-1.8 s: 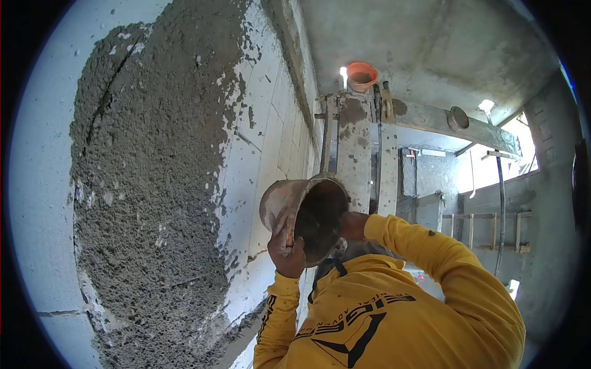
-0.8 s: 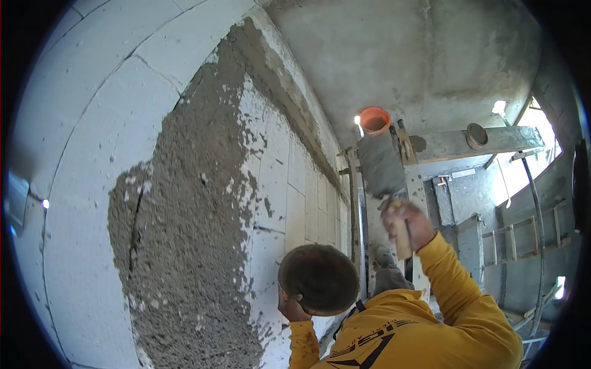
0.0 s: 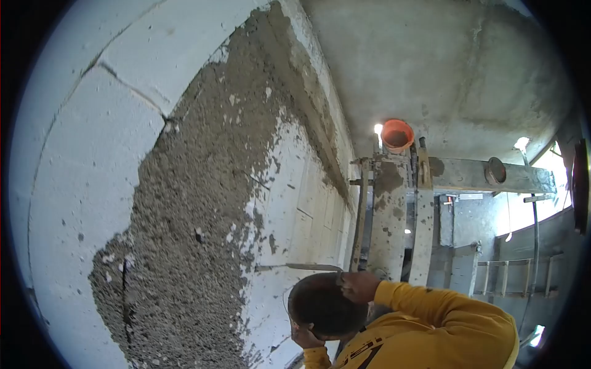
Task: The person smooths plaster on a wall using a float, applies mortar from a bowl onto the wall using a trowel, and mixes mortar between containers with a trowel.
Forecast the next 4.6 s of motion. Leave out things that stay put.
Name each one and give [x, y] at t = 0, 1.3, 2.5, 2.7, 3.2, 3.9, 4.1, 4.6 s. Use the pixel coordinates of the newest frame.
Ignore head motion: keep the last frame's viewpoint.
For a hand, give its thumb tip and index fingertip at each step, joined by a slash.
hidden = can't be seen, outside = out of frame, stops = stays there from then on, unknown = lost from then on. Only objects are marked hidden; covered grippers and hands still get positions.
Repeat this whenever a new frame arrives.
mortar-stained brown bucket: [328, 305] [324, 310] [324, 306] [327, 309] [326, 330] [318, 339] [319, 332] [324, 323]
trowel with wooden handle: [309, 268] [332, 323] [294, 229] [324, 276] [335, 328] [331, 345] [339, 309] [346, 322]
left hand: [309, 325]/[300, 313] [301, 327]/[287, 307] [304, 321]/[297, 308] [307, 326]/[298, 313] [310, 343]/[302, 325] [297, 351]/[287, 333] [302, 347]/[293, 329] [310, 337]/[302, 319]
right hand: [345, 292]/[342, 280] [339, 333]/[347, 338] [311, 254]/[309, 241] [349, 298]/[347, 288] [355, 343]/[356, 335] [343, 353]/[348, 346] [343, 335]/[347, 322] [348, 338]/[347, 332]

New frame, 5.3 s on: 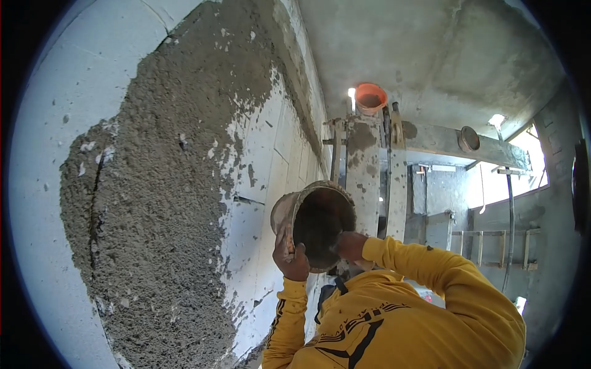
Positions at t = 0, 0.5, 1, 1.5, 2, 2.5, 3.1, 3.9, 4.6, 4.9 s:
mortar-stained brown bucket: [316, 225] [322, 218] [317, 245] [303, 266] [295, 287] [296, 289] [297, 303] [296, 326] [308, 319] [315, 326]
trowel with wooden handle: [332, 245] [343, 239] [327, 246] [332, 269] [468, 200] [473, 211] [453, 173] [319, 321] [322, 316] [338, 307]
left hand: [299, 247]/[287, 225] [311, 243]/[308, 218] [294, 266]/[277, 244] [281, 281]/[267, 260] [270, 298]/[263, 287] [273, 303]/[265, 289] [277, 321]/[263, 304] [280, 338]/[269, 323] [286, 332]/[274, 315] [305, 343]/[305, 328]
right hand: [338, 256]/[337, 250] [341, 242]/[350, 248] [328, 264]/[342, 273] [347, 292]/[343, 291] [461, 228]/[457, 221] [467, 231]/[465, 226] [394, 182]/[402, 176] [340, 333]/[338, 323] [331, 327]/[333, 316] [331, 312]/[341, 314]

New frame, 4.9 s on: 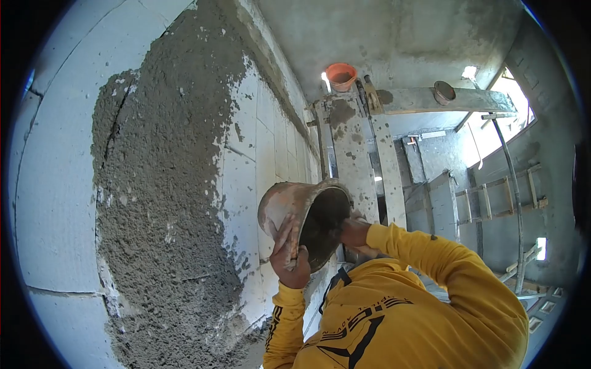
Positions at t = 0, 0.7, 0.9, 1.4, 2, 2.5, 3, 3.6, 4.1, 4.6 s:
mortar-stained brown bucket: [307, 222] [296, 220] [296, 217] [300, 240] [311, 247] [306, 251] [303, 243] [304, 238] [296, 252] [298, 245]
trowel with wooden handle: [338, 231] [310, 228] [311, 227] [414, 109] [245, 247] [316, 249] [319, 244] [325, 231] [334, 252] [301, 261]
left hand: [302, 249]/[296, 224] [277, 248]/[258, 226] [275, 239]/[259, 220] [277, 253]/[268, 241] [295, 282]/[282, 272] [289, 270]/[278, 255] [286, 263]/[269, 241] [289, 258]/[274, 236] [300, 283]/[301, 261] [275, 273]/[252, 250]
right hand: [332, 236]/[344, 241] [319, 252]/[335, 258] [325, 249]/[333, 255] [405, 141]/[402, 132] [274, 271]/[271, 259] [338, 255]/[337, 248] [339, 259]/[341, 252] [334, 255]/[334, 246] [329, 250]/[340, 255] [309, 270]/[322, 283]

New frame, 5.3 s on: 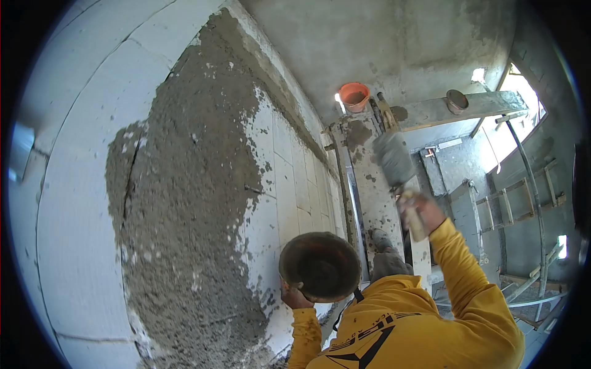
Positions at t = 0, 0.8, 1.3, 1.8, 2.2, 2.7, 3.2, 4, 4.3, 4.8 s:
mortar-stained brown bucket: [319, 267] [329, 262] [335, 251] [319, 241] [317, 244] [306, 235] [307, 237] [323, 286] [329, 282] [329, 294]
trowel with wooden handle: [400, 177] [323, 224] [350, 260] [338, 237] [335, 242] [336, 229] [317, 258] [283, 198] [252, 239] [261, 194]
left hand: [297, 283]/[288, 272] [312, 282]/[302, 273] [316, 264]/[307, 249] [299, 261]/[283, 239] [295, 261]/[280, 239] [293, 261]/[279, 238] [284, 263]/[267, 241] [304, 298]/[297, 291] [308, 304]/[301, 296] [312, 307]/[304, 300]
right hand: [406, 202]/[398, 195] [354, 240]/[347, 229] [369, 267]/[369, 265] [355, 251]/[352, 240] [355, 253]/[350, 239] [343, 242]/[348, 235] [335, 262]/[337, 279] [284, 231]/[289, 215] [262, 281]/[259, 272] [253, 212]/[252, 214]

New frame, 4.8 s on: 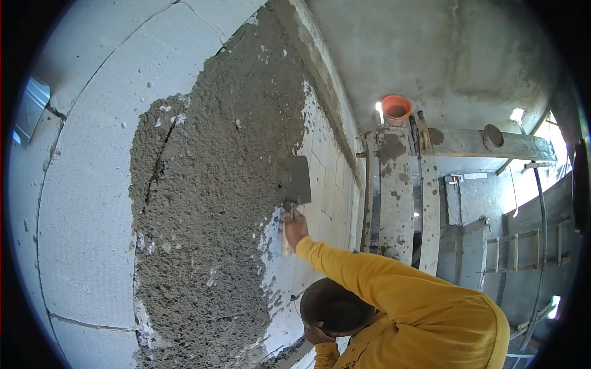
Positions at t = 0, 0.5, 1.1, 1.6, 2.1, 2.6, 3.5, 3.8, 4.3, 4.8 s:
mortar-stained brown bucket: [336, 307] [338, 303] [342, 303] [354, 276] [364, 178] [372, 119] [388, 75] [389, 66] [398, 42] [405, 46]
trowel with wooden handle: [295, 196] [342, 191] [301, 303] [468, 274] [468, 218] [470, 223] [463, 194] [463, 183] [463, 118] [457, 124]
left hand: [317, 316]/[310, 307] [318, 319]/[312, 310] [317, 319]/[310, 307] [332, 288]/[325, 273] [346, 185]/[335, 177] [359, 117]/[346, 117] [373, 69]/[370, 72] [376, 60]/[373, 61] [387, 36]/[383, 36] [394, 38]/[392, 38]
right hand: [283, 212]/[281, 214] [324, 220]/[323, 221] [322, 321]/[316, 309] [456, 292]/[455, 294] [467, 229]/[469, 237] [465, 239]/[464, 242] [451, 199]/[452, 204] [451, 182]/[451, 187] [454, 117]/[455, 124] [448, 122]/[449, 126]

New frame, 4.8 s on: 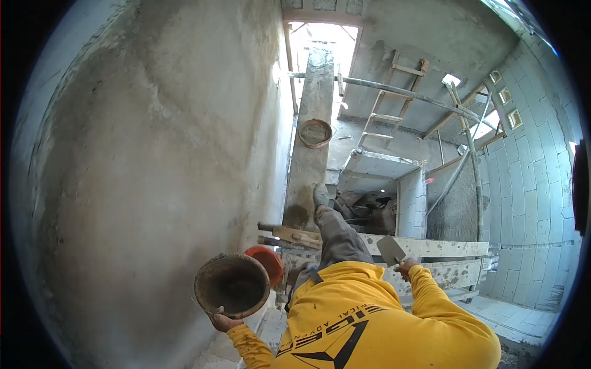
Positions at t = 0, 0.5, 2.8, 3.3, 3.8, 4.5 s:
mortar-stained brown bucket: [232, 286] [241, 161] [282, 90] [321, 85] [354, 97] [392, 120]
trowel with wooden handle: [394, 255] [365, 165] [367, 195] [328, 260] [267, 258] [253, 226]
small bucket filled with mortar: [315, 134] [315, 134] [343, 199] [314, 244] [280, 245] [262, 227]
left hand: [221, 307]/[211, 303] [226, 169]/[217, 167] [271, 71]/[267, 73] [311, 66]/[312, 67] [352, 72]/[350, 77] [393, 99]/[397, 100]
right hand: [395, 270]/[401, 272] [369, 174]/[374, 178] [356, 184]/[353, 186] [331, 249]/[327, 249] [280, 254]/[279, 253] [264, 230]/[265, 225]

